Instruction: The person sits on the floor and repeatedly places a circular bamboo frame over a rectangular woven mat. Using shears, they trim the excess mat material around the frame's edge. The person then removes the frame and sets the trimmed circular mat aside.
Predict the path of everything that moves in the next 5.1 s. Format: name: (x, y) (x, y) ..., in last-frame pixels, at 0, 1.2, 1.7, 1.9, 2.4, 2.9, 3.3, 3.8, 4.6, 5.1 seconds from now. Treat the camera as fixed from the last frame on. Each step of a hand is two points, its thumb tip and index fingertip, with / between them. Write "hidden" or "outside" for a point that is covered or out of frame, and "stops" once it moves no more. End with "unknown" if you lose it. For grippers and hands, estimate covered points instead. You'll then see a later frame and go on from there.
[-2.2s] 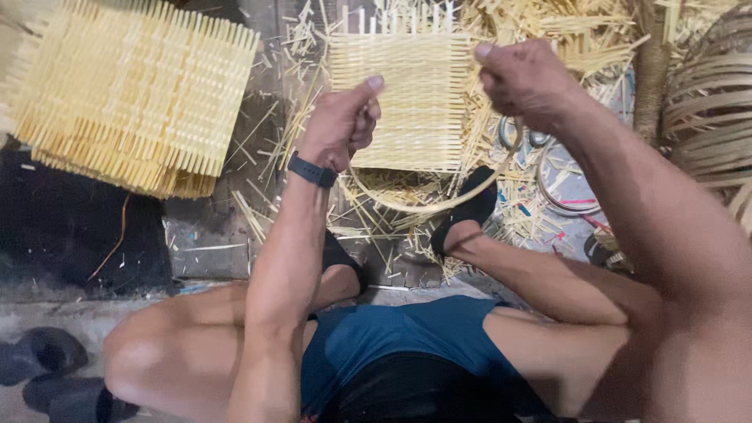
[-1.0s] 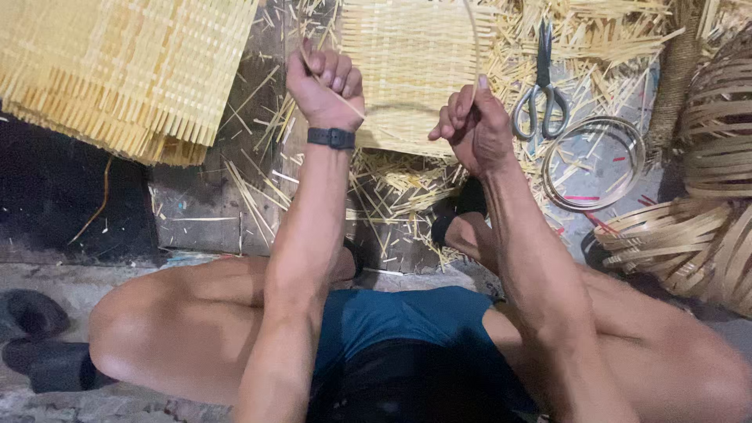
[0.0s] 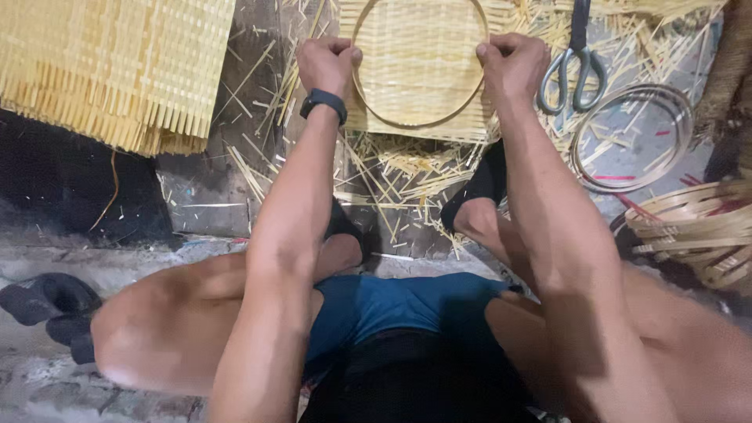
thin bamboo hoop: (419, 56) (420, 80) (422, 77) (423, 76) (425, 72) (417, 83) (420, 80) (428, 81) (420, 88) (431, 73)
woven bamboo mat: (421, 59) (421, 59) (421, 59) (421, 59) (417, 64) (421, 66) (419, 67) (428, 81) (418, 30) outside
round wooden mold with handle: hidden hidden hidden hidden hidden hidden hidden hidden (417, 88) (429, 74)
left hand: (355, 51)/(348, 45) (355, 72)/(346, 67) unknown
right hand: (484, 45)/(492, 39) (488, 54)/(492, 55) (377, 142)/(380, 92) (382, 142)/(385, 98) (412, 73)/(415, 30) outside/(440, 15) (374, 22)/(396, 25) outside (434, 137)/(419, 48) (416, 126)/(415, 52)

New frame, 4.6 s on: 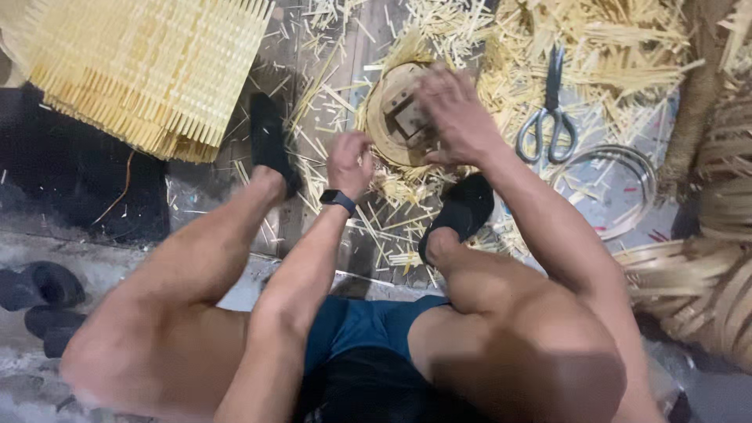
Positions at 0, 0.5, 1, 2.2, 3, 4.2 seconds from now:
thin bamboo hoop: (414, 115) (424, 102) (438, 112) (433, 118) (445, 126) (431, 133)
woven bamboo mat: (405, 61) (448, 46) (436, 65) (432, 78) (437, 79) (422, 96)
round wooden mold with handle: (411, 115) (421, 103) (438, 112) (433, 118) (445, 126) (432, 134)
large metal shears: (550, 112) (550, 112) (550, 112) (503, 130) (501, 124) (492, 127)
left hand: (368, 156)/(370, 147) (322, 105)/(322, 95) (460, 132)/(422, 90) (453, 151)/(449, 108) (454, 162)/(437, 92) (426, 171)/(454, 119)
right hand: (425, 160)/(413, 81) (408, 148)/(410, 84) (488, 107)/(522, 90) (518, 150)/(531, 140) (507, 135)/(531, 133) (499, 142)/(533, 141)

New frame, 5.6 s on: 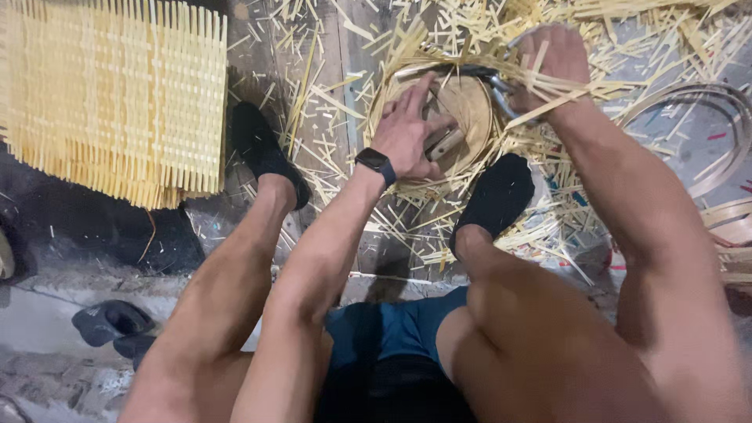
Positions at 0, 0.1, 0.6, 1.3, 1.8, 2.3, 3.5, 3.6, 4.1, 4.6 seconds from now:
thin bamboo hoop: (430, 121) (425, 119) (427, 123) (424, 132) (423, 135) (407, 93) (442, 127) (441, 127) (449, 125) (442, 106)
round wooden mold with handle: (432, 123) (428, 121) (427, 123) (426, 132) (425, 135) (407, 93) (441, 129) (440, 129) (449, 125) (442, 106)
large metal shears: (493, 80) (497, 79) (509, 69) (506, 80) (497, 77) (639, 161) (594, 37) stops
left hand: (431, 177)/(451, 122) (439, 172)/(447, 94) (448, 153)/(428, 79) (424, 187)/(453, 113) (403, 174)/(454, 131) (442, 122)/(384, 59) (427, 70)/(424, 65) (427, 67)/(423, 63) (397, 126)/(390, 122) (412, 151)/(412, 153)
right hand: (525, 81)/(538, 51) (534, 86)/(552, 70) (531, 74)/(559, 62) (521, 92)/(545, 74) (510, 87)/(530, 65) (621, 177)/(635, 180) (486, 107)/(493, 106) (486, 106)/(496, 104) (501, 136)/(503, 134) (477, 139)/(474, 137)

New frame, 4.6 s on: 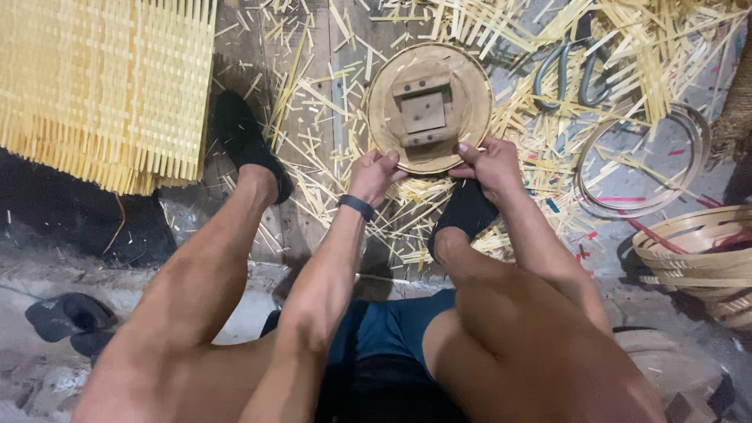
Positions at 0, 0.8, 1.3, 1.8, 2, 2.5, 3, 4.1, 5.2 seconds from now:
thin bamboo hoop: (428, 109) (419, 100) outside hidden hidden hidden hidden hidden hidden
round wooden mold with handle: (428, 109) (427, 106) (509, 113) (496, 130) (446, 114) (409, 83) hidden hidden hidden
woven bamboo mat: (100, 80) (100, 80) (100, 80) (100, 80) (100, 80) (121, 73) (402, 78) (401, 103) (401, 103)
thin bamboo hoop: hidden hidden hidden hidden hidden hidden hidden (645, 167) (456, 283)
left hand: (396, 151)/(395, 154) (371, 106)/(371, 90) (306, 28)/(316, 24) outside (417, 67)/(408, 77) (229, 89)/(174, 52) (394, 158)/(419, 137) (290, 84)/(259, 63) (370, 105)/(431, 138)
right hand: (460, 144)/(457, 142) (414, 124)/(461, 90) (543, 124)/(529, 99) (530, 141)/(515, 114) (494, 112)/(468, 91) (465, 118)/(456, 121) (479, 90)/(469, 87) (586, 190)/(592, 187) (418, 199)/(430, 192)

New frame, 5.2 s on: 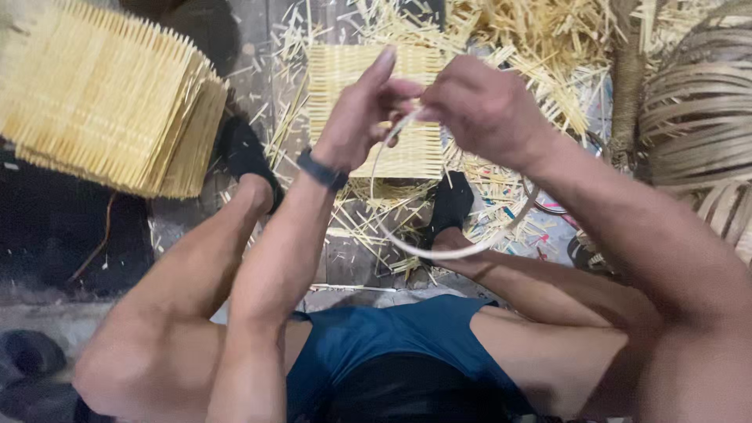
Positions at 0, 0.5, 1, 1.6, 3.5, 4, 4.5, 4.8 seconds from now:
thin bamboo hoop: (452, 179) (424, 86) (414, 132) (380, 103) (384, 134) (387, 131) stops
left hand: (384, 57)/(418, 95) (341, 45)/(367, 62) (357, 49)/(351, 77) (317, 89)/(320, 90) (354, 95)/(347, 83) unknown
right hand: (420, 113)/(430, 101) (484, 31)/(476, 34) (481, 61)/(457, 86) (439, 94)/(441, 88) (364, 171)/(379, 124) (357, 184)/(356, 140) (370, 156)/(372, 135) (375, 157)/(362, 126)

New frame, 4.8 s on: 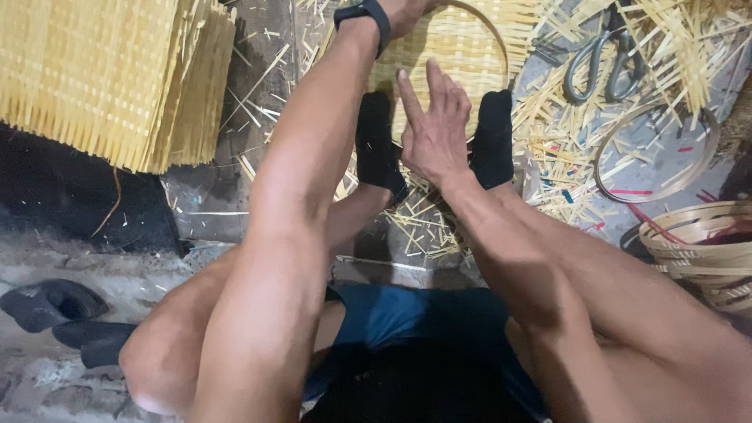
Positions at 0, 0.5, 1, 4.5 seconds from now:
woven bamboo mat: (447, 61) (432, 77) (428, 80) (376, 117)
left hand: (434, 7)/(440, 0) (439, 4)/(430, 8) outside/(415, 20) outside/(291, 2)
right hand: (416, 130)/(406, 89) (456, 23)/outside (468, 2)/(468, 26) outside

